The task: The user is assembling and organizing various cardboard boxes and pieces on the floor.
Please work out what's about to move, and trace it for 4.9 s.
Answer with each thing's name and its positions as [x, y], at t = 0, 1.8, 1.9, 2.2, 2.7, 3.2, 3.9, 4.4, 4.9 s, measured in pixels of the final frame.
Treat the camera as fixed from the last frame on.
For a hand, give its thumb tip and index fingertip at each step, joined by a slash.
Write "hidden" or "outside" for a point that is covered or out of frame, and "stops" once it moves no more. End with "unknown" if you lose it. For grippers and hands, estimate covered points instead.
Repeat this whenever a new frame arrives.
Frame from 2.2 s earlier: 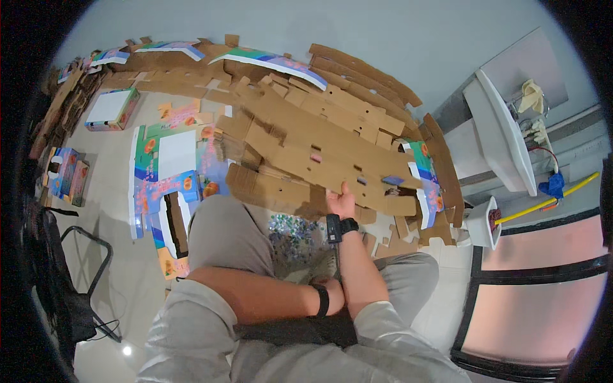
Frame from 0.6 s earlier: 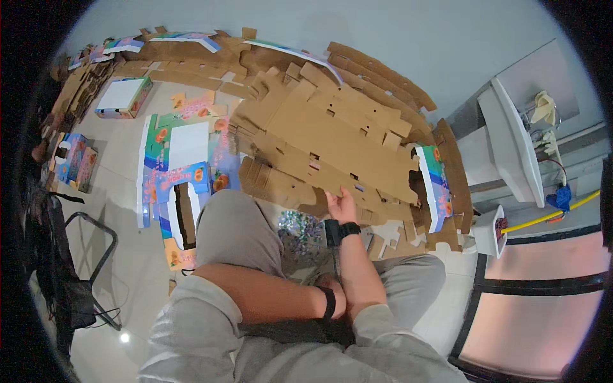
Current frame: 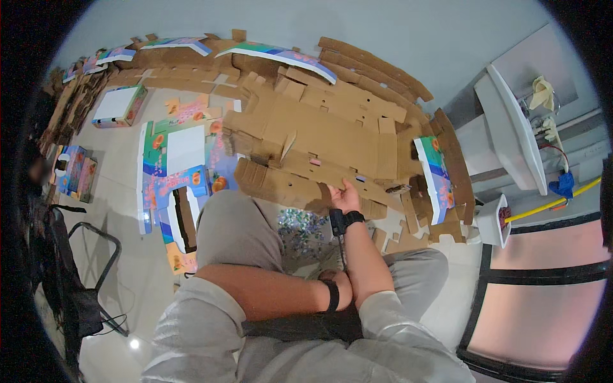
left hand: [332, 297]/[332, 291] [332, 308]/[331, 298] [332, 308]/[331, 298] [333, 311]/[332, 302] [333, 311]/[332, 304] [342, 311]/[337, 304] [349, 310]/[348, 299] [359, 302]/[357, 292] [355, 303]/[347, 291]
right hand: [345, 178]/[337, 175] [332, 207]/[338, 187] [332, 206]/[338, 188] [348, 186]/[350, 180] [341, 183]/[341, 174] [341, 189]/[337, 169] [317, 165]/[314, 154] [299, 174]/[299, 157] [298, 175]/[296, 157]

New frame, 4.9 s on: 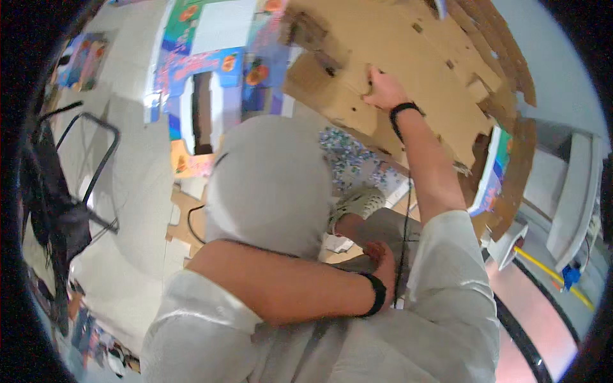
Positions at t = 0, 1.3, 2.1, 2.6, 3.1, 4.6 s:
blue peach-print cardboard box with brown inside: [202, 105] [202, 105] [170, 82] [124, 50] [489, 93] [487, 118]
left hand: [368, 272]/[365, 255] [220, 197]/[216, 185] [174, 170]/[175, 150] [109, 187]/[83, 129] [406, 230]/[484, 237] [461, 236]/[470, 234]

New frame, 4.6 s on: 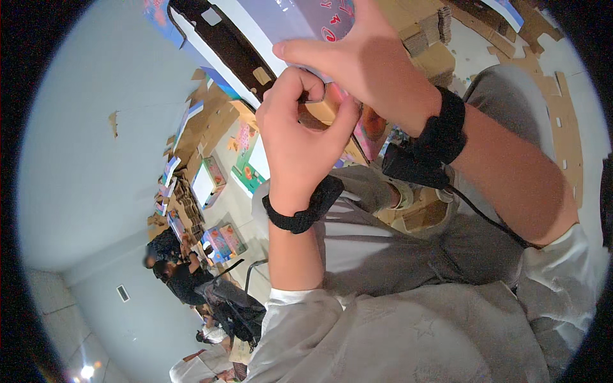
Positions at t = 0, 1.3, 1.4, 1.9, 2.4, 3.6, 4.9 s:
blue peach-print cardboard box with brown inside: [273, 53] [247, 74] [248, 70] [261, 67] [271, 56] [301, 42] [275, 56]
left hand: [348, 99]/[315, 102] [232, 124]/[225, 95] [240, 121]/[227, 95] [270, 102]/[138, 139] [271, 112]/[159, 116] [245, 134]/[186, 121] [208, 140]/[191, 135]
right hand: [292, 41]/outside [308, 52]/outside [314, 52]/outside [327, 76]/[270, 12] [336, 71]/[288, 2] [366, 40]/outside unknown

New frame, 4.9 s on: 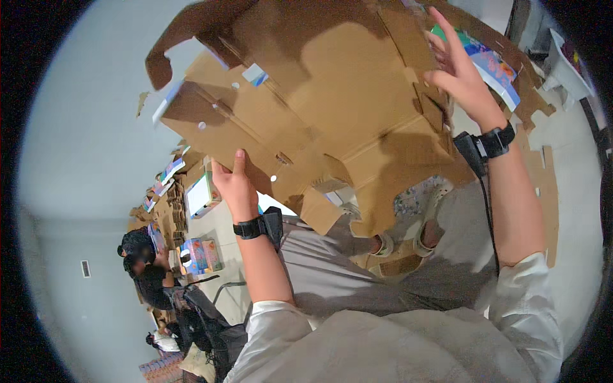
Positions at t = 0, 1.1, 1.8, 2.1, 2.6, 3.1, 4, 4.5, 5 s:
blue peach-print cardboard box with brown inside: [316, 105] [374, 97] [363, 105] [350, 116] [342, 113] [340, 112] [346, 119] stops
left hand: [240, 151]/[226, 142] [270, 135]/[258, 123] [273, 133]/[270, 123] [276, 131]/[275, 121] [281, 133]/[280, 122] [291, 133]/[290, 123] [268, 134]/[271, 126] [280, 130]/[282, 122] [299, 120]/[301, 114]
right hand: [430, 73]/[429, 18] [414, 114]/[411, 111] [420, 123]/[417, 121] [388, 105]/[381, 101] [379, 126]/[374, 121] [367, 127]/[362, 124] [440, 151]/[429, 127] [435, 141]/[425, 126] [428, 133]/[424, 122]

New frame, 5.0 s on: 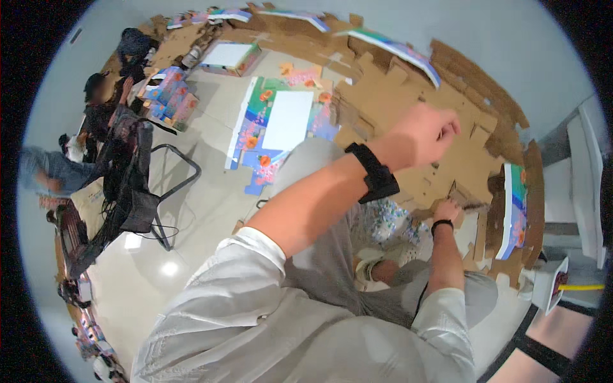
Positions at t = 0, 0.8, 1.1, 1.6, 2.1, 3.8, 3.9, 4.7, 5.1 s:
left hand: [449, 135]/[453, 132] [297, 182]/[287, 179] [243, 274]/[243, 258] [294, 224]/[295, 200] [448, 190]/[448, 182] [396, 285]/[398, 278] [397, 285]/[399, 278] [416, 274]/[411, 270] [408, 281]/[403, 272]
right hand: [441, 209]/[446, 200] [450, 132]/[442, 129] [451, 152]/[452, 140] [486, 188]/[479, 181] [493, 175]/[489, 176] [425, 182]/[430, 169] [426, 182]/[430, 169] [390, 157]/[395, 142] [389, 156]/[393, 143]

